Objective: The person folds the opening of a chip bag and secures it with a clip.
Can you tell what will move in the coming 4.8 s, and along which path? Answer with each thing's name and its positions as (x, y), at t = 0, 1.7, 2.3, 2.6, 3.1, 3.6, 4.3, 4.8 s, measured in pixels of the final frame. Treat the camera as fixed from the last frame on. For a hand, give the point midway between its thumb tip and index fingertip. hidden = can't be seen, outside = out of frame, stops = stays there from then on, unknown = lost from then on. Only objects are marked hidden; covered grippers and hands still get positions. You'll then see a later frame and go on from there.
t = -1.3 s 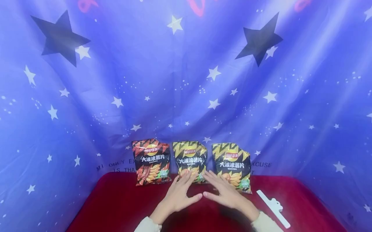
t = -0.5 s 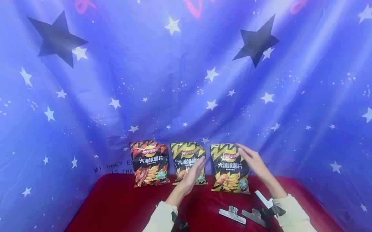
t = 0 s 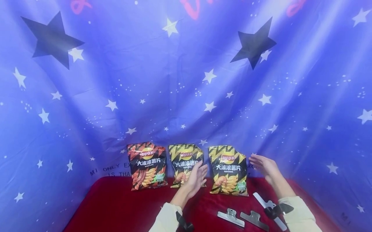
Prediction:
yellow and black chip bag: (228, 170) (227, 170) (229, 168) (230, 164) (222, 157) (206, 161) (197, 173) (193, 180)
left hand: (210, 164) (213, 167) (214, 165) (214, 162) (207, 155) (193, 156) (183, 169) (180, 175)
right hand: (255, 155) (251, 169) unknown

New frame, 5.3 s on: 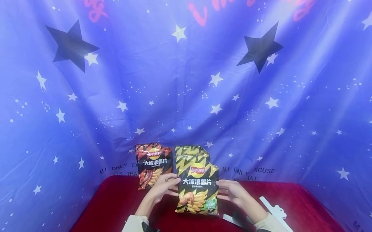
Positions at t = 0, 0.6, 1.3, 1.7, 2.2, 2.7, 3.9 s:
yellow and black chip bag: (198, 184) (196, 188) (194, 189) (194, 190) stops
left hand: (185, 179) (184, 183) (183, 185) (182, 185) (180, 180) (183, 159) (204, 168)
right hand: (219, 184) (218, 188) (216, 189) (216, 189) (215, 185) (213, 176) (207, 173)

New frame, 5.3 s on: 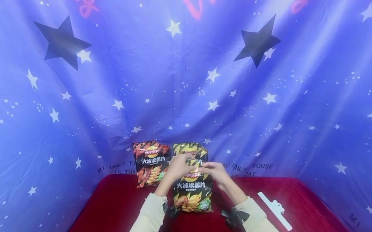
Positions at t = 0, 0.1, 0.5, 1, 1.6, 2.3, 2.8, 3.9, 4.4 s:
right hand: (204, 169) (204, 170) (205, 170) (209, 172) (213, 175) (214, 178) (214, 179) (212, 177) (211, 175)

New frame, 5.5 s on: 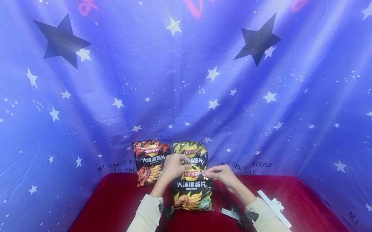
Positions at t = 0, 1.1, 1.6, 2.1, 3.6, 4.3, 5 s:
right hand: (211, 174) (211, 175) (211, 175) (212, 176) (229, 193) (239, 208) (238, 211)

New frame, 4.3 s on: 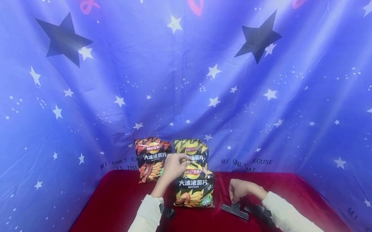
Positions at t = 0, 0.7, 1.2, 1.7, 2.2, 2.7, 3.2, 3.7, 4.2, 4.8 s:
silver metal clip: (235, 211) (235, 211) (235, 212) (235, 213) (234, 210) (235, 205) (229, 177) (225, 171) (224, 170) (221, 172)
right hand: (239, 204) (238, 207) (240, 209) (240, 210) (239, 207) (236, 200) (233, 175) (231, 167) (230, 167) (226, 168)

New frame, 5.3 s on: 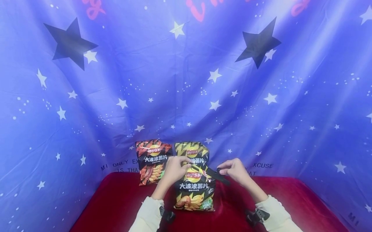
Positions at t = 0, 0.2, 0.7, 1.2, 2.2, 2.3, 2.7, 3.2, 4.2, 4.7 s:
silver metal clip: (218, 175) (217, 175) (212, 172) (210, 172) (204, 170) stops
right hand: (224, 172) (222, 171) (219, 169) (216, 167) (212, 166) stops

